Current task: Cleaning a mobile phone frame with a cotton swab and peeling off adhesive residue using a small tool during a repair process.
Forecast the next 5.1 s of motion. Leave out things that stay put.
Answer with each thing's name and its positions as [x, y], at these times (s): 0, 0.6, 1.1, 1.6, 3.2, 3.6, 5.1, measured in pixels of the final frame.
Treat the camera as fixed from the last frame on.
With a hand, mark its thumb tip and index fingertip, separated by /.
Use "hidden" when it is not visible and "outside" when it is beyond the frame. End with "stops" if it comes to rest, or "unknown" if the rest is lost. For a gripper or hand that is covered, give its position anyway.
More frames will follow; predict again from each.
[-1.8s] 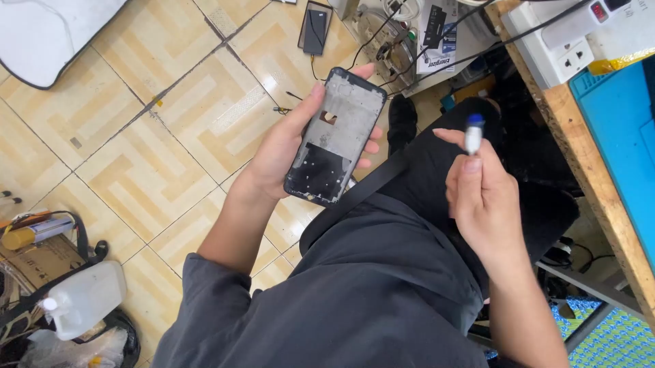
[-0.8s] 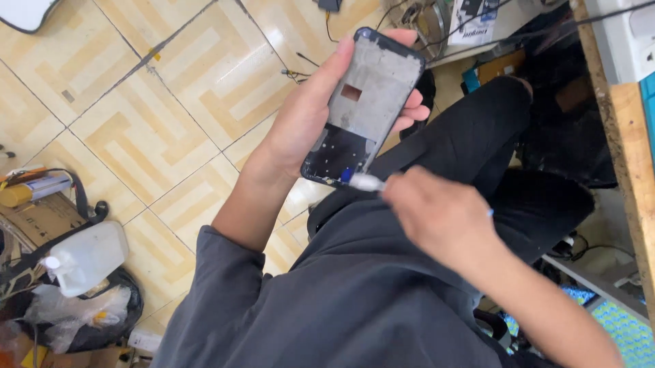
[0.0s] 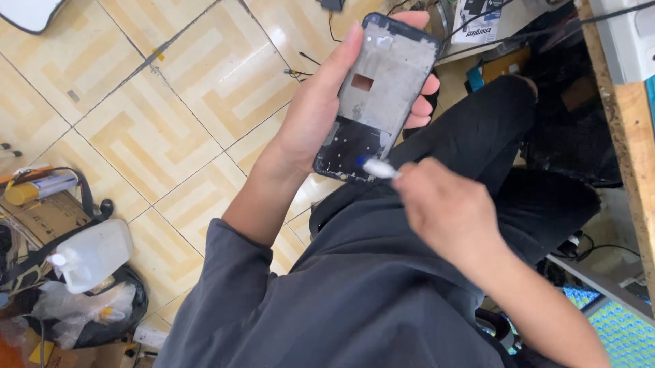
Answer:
grey and black phone frame: [376, 98] [333, 70] [355, 79] [345, 78] [381, 98] [380, 100] [533, 100]
blue and white toothbrush: [406, 179] [452, 169] [398, 197] [462, 212] [457, 192] [537, 255] hidden
left hand: [358, 31]/[425, 22] [264, 39]/[353, 2] [277, 67]/outside [265, 65]/outside [302, 78]/outside [296, 79]/outside [564, 56]/[591, 4]
right hand: [410, 181]/[403, 181] [456, 170]/[442, 168] [397, 199]/[392, 194] [458, 220]/[434, 209] [459, 193]/[446, 199] [545, 262]/[509, 241] unknown

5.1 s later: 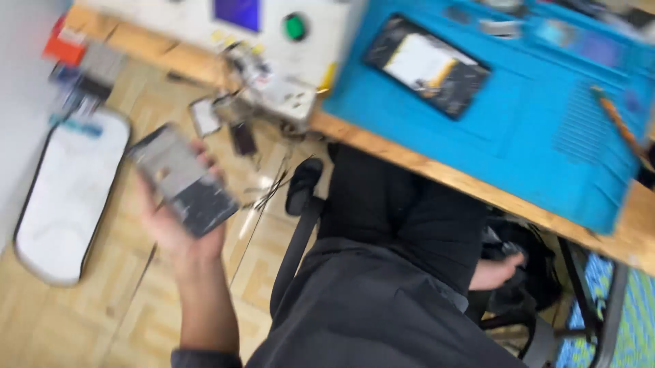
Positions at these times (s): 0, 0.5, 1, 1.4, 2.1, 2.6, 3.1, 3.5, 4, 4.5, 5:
grey and black phone frame: [184, 180] [153, 201] [77, 233] [48, 253] [82, 243] [62, 256] [33, 269] [37, 272] [50, 271] [45, 272] [33, 276]
blue and white toothbrush: hidden hidden hidden [149, 272] [180, 248] [186, 254] [204, 276] [200, 266] [201, 263] [195, 256] [168, 256]
left hand: [140, 169]/[173, 132] [102, 196]/[160, 161] [20, 244]/[84, 185] [7, 277]/[48, 210] [41, 268]/[83, 204] [35, 274]/[75, 217] [15, 290]/[51, 257] [14, 292]/[60, 251] [27, 293]/[65, 244] [25, 296]/[61, 245] [15, 298]/[44, 249]

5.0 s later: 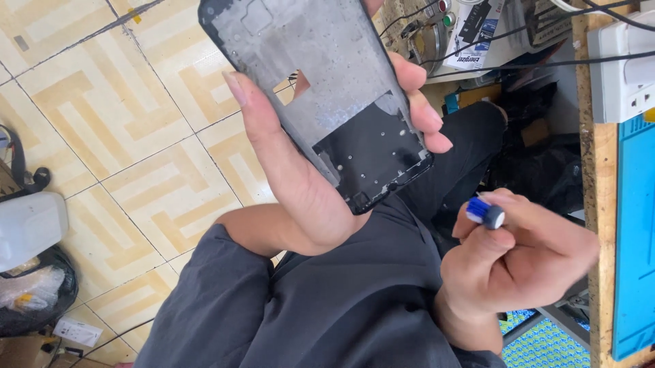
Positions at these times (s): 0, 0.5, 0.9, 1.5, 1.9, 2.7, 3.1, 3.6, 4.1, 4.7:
grey and black phone frame: [317, 87] [317, 88] [315, 89] [313, 100] [321, 96] [321, 83] [327, 84] [335, 90] [342, 96] [346, 93]
blue and white toothbrush: [496, 220] [441, 187] [448, 195] [456, 217] [418, 229] [435, 214] [413, 200] [475, 216] [455, 236] [438, 222]
left hand: [234, 85]/[402, 73] [228, 85]/[389, 44] [235, 86]/[390, 31] [229, 101]/[413, 48] [234, 96]/[416, 93] [240, 81]/[378, 7] [248, 77]/[387, 2] [253, 80]/[396, 4] [259, 84]/[408, 6] [268, 82]/[408, 10]
right hand: [497, 220]/[481, 213] [437, 188]/[432, 178] [445, 198]/[449, 184] [451, 217]/[457, 200] [431, 222]/[428, 211] [447, 204]/[431, 199] [424, 198]/[414, 192] [470, 215]/[477, 202] [456, 232]/[456, 222] [442, 207]/[433, 205]

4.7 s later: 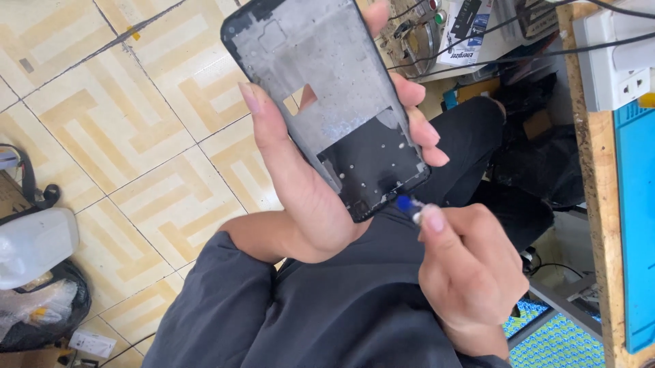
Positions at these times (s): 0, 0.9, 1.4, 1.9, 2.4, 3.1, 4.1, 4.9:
grey and black phone frame: [325, 102] [327, 111] [331, 110] [338, 103] [337, 101] [332, 99] [290, 118] [333, 79]
blue and white toothbrush: [428, 223] [499, 233] [422, 249] [430, 240] [472, 221] [464, 187] [429, 239] [443, 196]
left hand: [248, 96]/[381, 20] [251, 106]/[394, 27] [252, 105]/[396, 28] [267, 87]/[397, 26] [263, 95]/[398, 23] [258, 102]/[394, 25] [211, 175]/[305, 24] [255, 99]/outside
right hand: [431, 209]/[422, 207] [504, 232]/[509, 223] [430, 230]/[422, 226] [434, 218]/[426, 219] [482, 217]/[483, 212] [459, 191]/[457, 175] [401, 217]/[395, 206] [397, 195]/[392, 166]

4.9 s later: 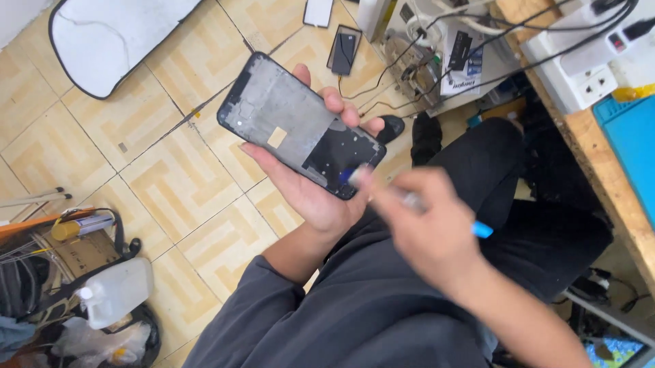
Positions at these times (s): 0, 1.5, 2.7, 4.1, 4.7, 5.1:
grey and black phone frame: [299, 126] [318, 152] [324, 150] [346, 129] [428, 192] [451, 189]
blue and white toothbrush: [411, 201] [480, 227] [437, 255] [413, 218] [575, 210] [566, 192]
left hand: [248, 146]/[308, 74] [247, 172]/[329, 87] [253, 178]/[347, 93] [288, 157]/[345, 76] [413, 257]/[390, 158] [429, 172]/[465, 215]
right hand: [376, 206]/[364, 182] [486, 227]/[487, 205] [423, 232]/[437, 252] [405, 208]/[382, 183] [514, 189]/[508, 137] [517, 176]/[509, 135]

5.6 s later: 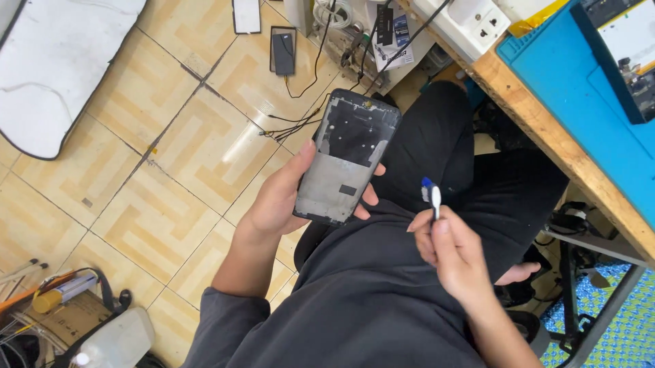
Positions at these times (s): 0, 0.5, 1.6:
grey and black phone frame: [346, 158] [354, 163] [336, 125]
blue and white toothbrush: [437, 217] [437, 164] [416, 201]
left hand: [313, 141]/[378, 158] [323, 141]/[372, 195] [300, 112]/[369, 126]
right hand: [438, 219]/[411, 228] [416, 195]/[419, 193] [429, 203]/[416, 199]

